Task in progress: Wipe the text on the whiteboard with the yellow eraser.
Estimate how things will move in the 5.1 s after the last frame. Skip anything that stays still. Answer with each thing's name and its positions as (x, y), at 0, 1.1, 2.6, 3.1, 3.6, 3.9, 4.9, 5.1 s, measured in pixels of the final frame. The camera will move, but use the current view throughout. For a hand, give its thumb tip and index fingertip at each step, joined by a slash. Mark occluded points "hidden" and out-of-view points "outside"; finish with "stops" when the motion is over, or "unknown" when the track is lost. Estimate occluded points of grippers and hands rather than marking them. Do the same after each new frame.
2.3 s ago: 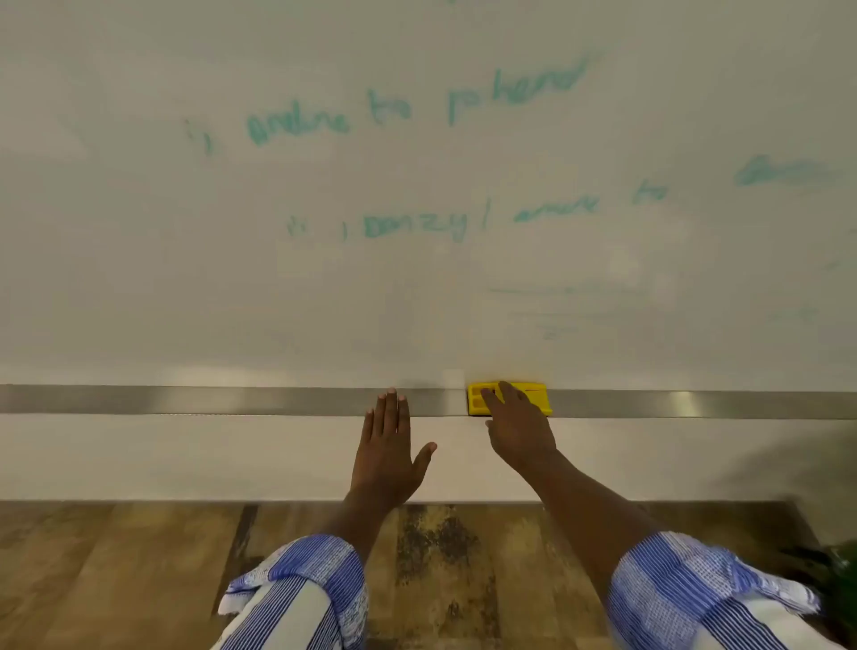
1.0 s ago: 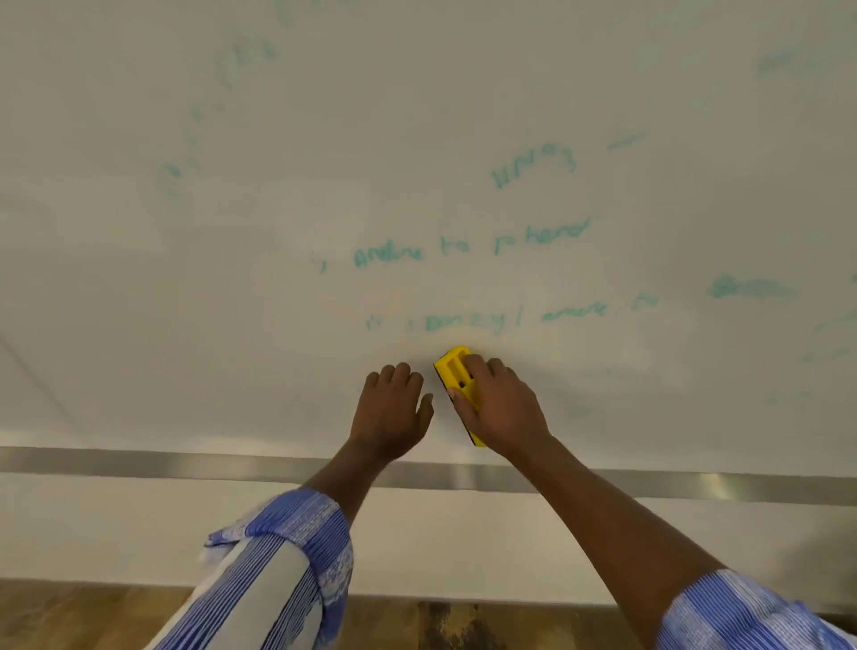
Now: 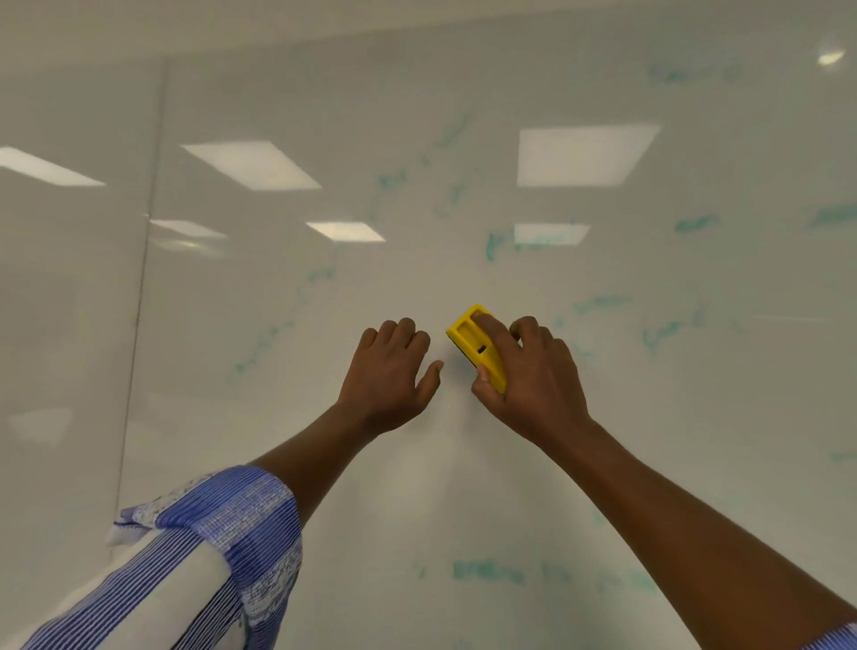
yellow whiteboard eraser: (483, 350) (316, 265) (242, 322) (355, 230) (418, 180) (397, 189) (468, 114) (476, 88)
left hand: (435, 361)/(414, 354) (270, 263)/(271, 229) (217, 308)/(213, 272) (226, 303)/(220, 268) (326, 246)/(324, 213) (350, 239)/(345, 207) (372, 238)/(369, 205) (382, 242)/(379, 210)
right hand: (483, 371)/(490, 318) (318, 290)/(314, 263) (247, 348)/(242, 327) (351, 250)/(350, 217) (420, 204)/(412, 159) (413, 211)/(388, 176) (475, 143)/(469, 93) (465, 110)/(477, 64)

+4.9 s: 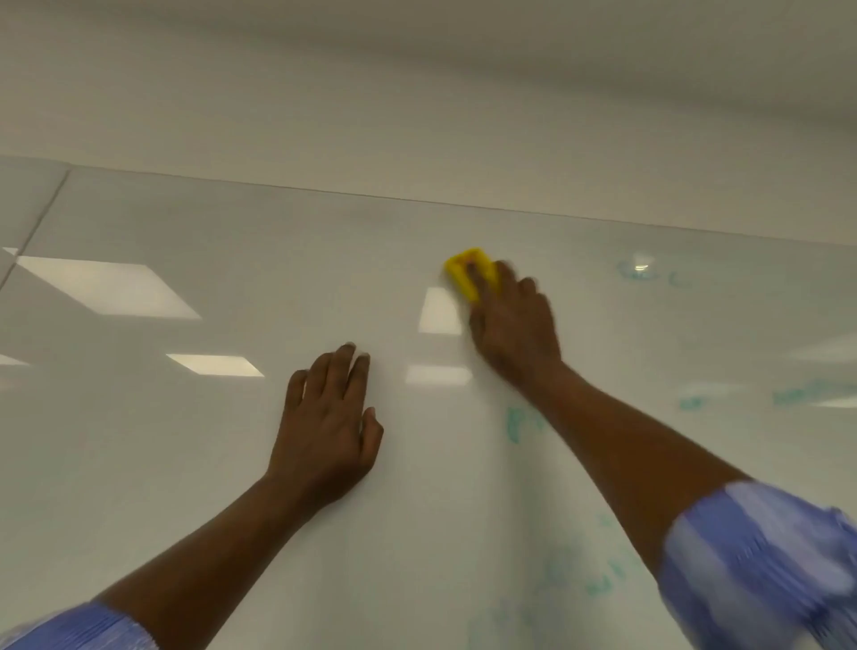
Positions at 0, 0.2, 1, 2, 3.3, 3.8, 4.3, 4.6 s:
yellow whiteboard eraser: (475, 280) (481, 257) (438, 282) (634, 395) (659, 348) (657, 285) (666, 266) (618, 291)
left hand: (367, 410)/(355, 364) (379, 414)/(366, 370) (377, 418)/(366, 373) (375, 417)/(367, 375) (530, 406)/(512, 372) (537, 375)/(524, 347) (548, 367)/(532, 342) (548, 367)/(533, 341)
right hand: (482, 308)/(477, 261) (471, 276)/(482, 237) (446, 307)/(430, 260) (618, 410)/(647, 368) (658, 377)/(665, 324) (653, 307)/(666, 263) (666, 286)/(676, 245) (623, 317)/(625, 272)

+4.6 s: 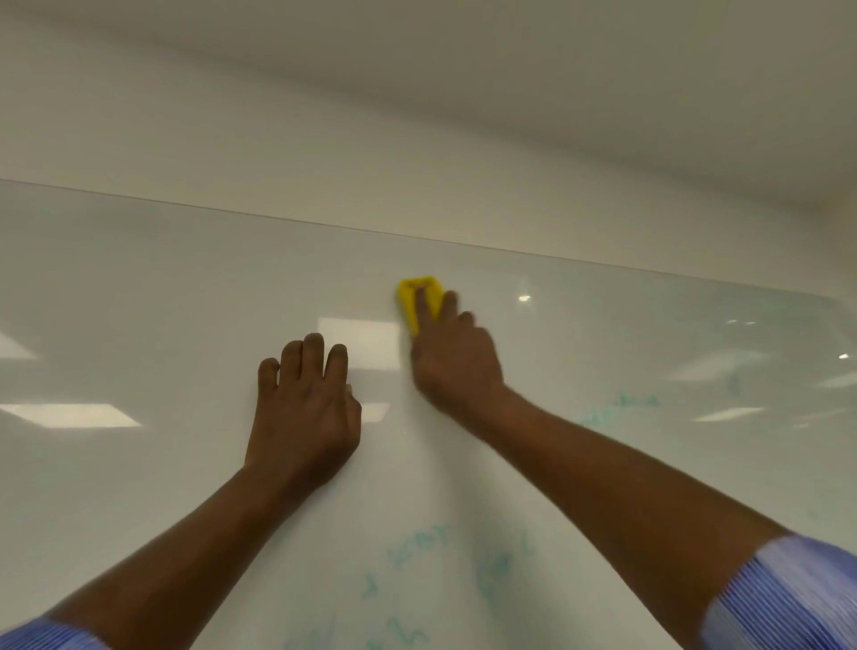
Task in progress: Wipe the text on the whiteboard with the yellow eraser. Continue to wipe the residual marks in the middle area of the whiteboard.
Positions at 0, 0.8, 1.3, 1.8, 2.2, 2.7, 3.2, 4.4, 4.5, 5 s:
yellow whiteboard eraser: (423, 310) (522, 391) (498, 442) (412, 524) (280, 637) outside outside outside outside outside
left hand: (333, 397)/(325, 367) (336, 397)/(322, 365) (341, 406)/(324, 370) (303, 448)/(303, 407) (230, 494)/(240, 440) (75, 590)/(94, 516) outside/(23, 562) outside outside (319, 595)/(330, 521)
right hand: (428, 337)/(431, 289) (530, 433)/(528, 372) (507, 467)/(493, 419) (429, 553)/(402, 503) outside/(273, 592) outside outside outside outside outside

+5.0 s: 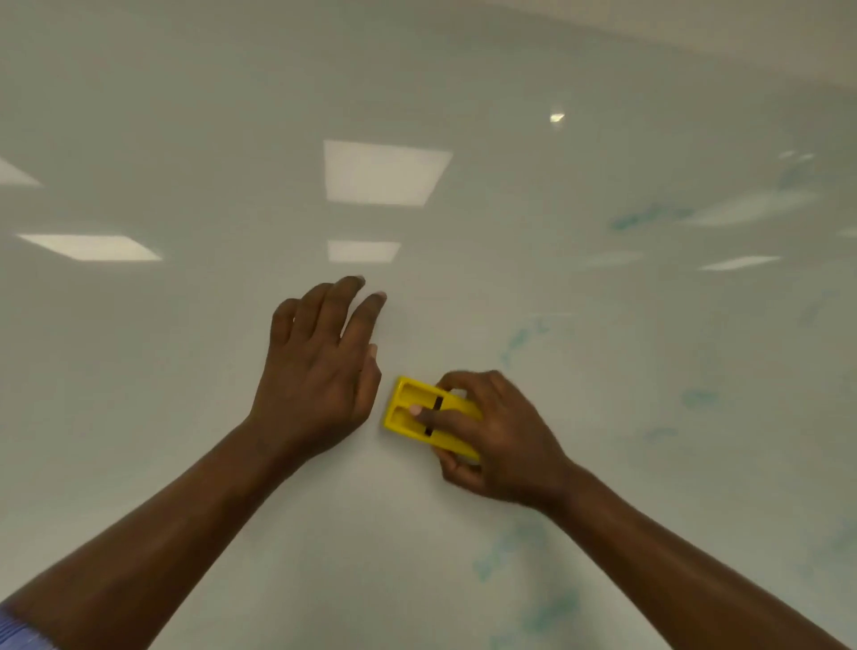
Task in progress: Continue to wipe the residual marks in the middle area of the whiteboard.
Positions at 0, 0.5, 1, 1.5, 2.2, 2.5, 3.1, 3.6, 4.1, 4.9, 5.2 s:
yellow whiteboard eraser: (437, 418) (540, 336) (619, 223) (636, 231) (712, 211) (650, 230) (758, 208) (791, 182) (810, 161) (816, 233) outside
left hand: (365, 347)/(368, 297) (473, 296)/(472, 256) (535, 264)/(528, 233) (561, 257)/(552, 228) (566, 253)/(550, 226) (615, 232)/(606, 213) (664, 228)/(651, 219) (697, 225)/(683, 202) (723, 223)/(709, 203) (779, 228)/(752, 207) (777, 236)/(763, 209)
right hand: (438, 436)/(418, 395) (541, 360)/(528, 316) (615, 243)/(619, 198) (635, 253)/(634, 210) (706, 222)/(723, 187) (644, 252)/(643, 208) (754, 220)/(767, 184) (788, 198)/(804, 159) (807, 174)/(825, 137) (811, 253)/(818, 215) outside

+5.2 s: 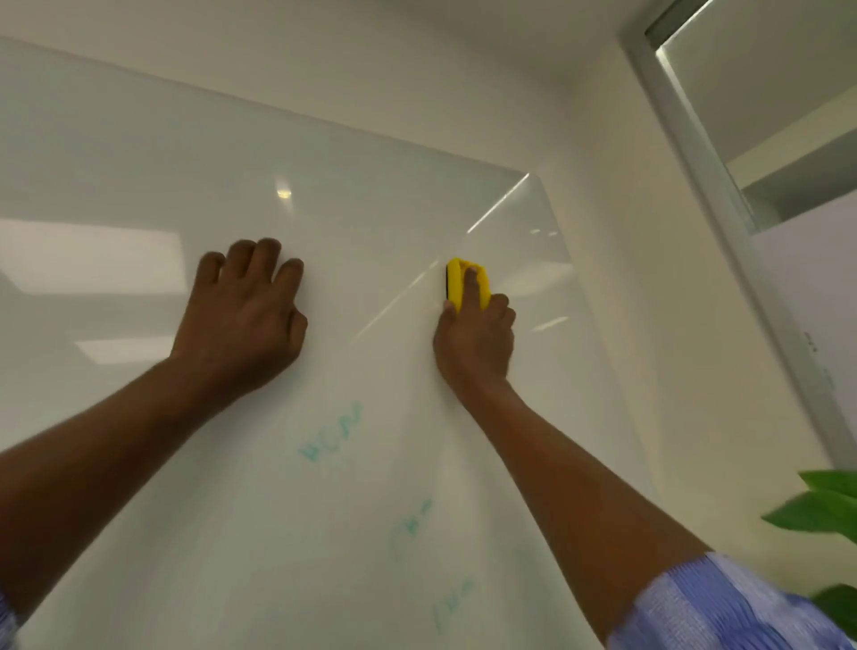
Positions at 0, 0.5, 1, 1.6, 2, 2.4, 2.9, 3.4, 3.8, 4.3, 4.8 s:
yellow whiteboard eraser: (467, 291) (494, 342) (440, 366) (328, 444) (430, 405) (417, 398) (380, 562) (382, 630) outside outside outside
left hand: (281, 311)/(275, 272) (254, 331)/(258, 297) (247, 346)/(253, 311) (250, 345)/(253, 311) (248, 346)/(251, 313) (250, 350)/(252, 316) (291, 449)/(294, 405) (294, 456)/(294, 420) (322, 498)/(324, 452) (325, 506)/(328, 459) (324, 508)/(324, 461)
right hand: (452, 306)/(481, 269) (479, 354)/(509, 319) (420, 381)/(453, 336) (321, 476)/(324, 407) (413, 425)/(439, 369) (407, 423)/(423, 373) (373, 597)/(378, 530) outside/(392, 595) outside/(388, 648) outside outside

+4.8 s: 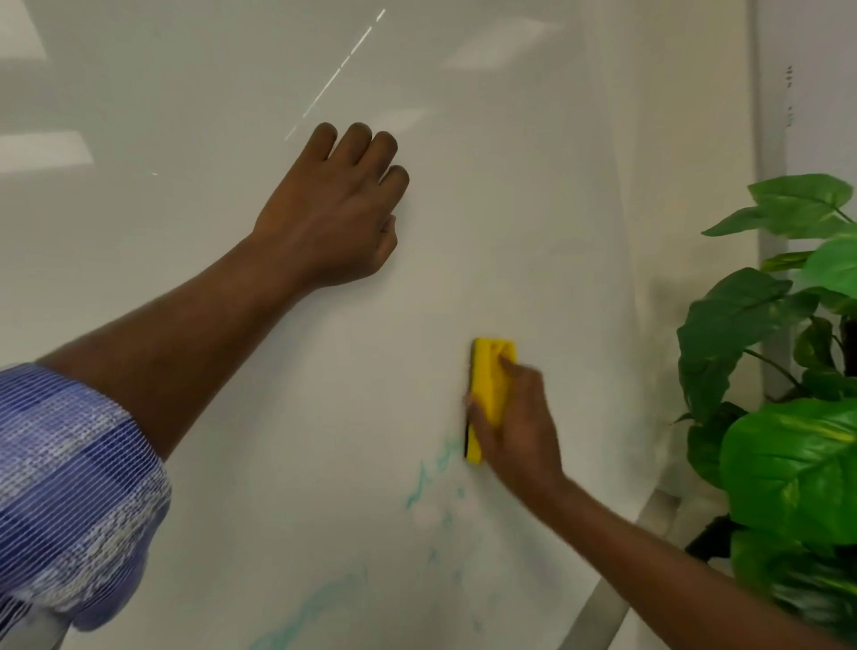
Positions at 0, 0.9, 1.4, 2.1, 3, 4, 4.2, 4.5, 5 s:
yellow whiteboard eraser: (490, 397) (520, 414) (496, 414) (399, 200) (75, 167) outside outside outside outside
left hand: (382, 209)/(369, 173) (384, 212)/(369, 176) (383, 209)/(367, 181) (83, 38)/outside outside unknown
right hand: (473, 395)/(507, 360) (505, 407)/(535, 383) (477, 431)/(502, 389) (380, 186)/(423, 157) (51, 209)/(29, 118) outside outside outside outside

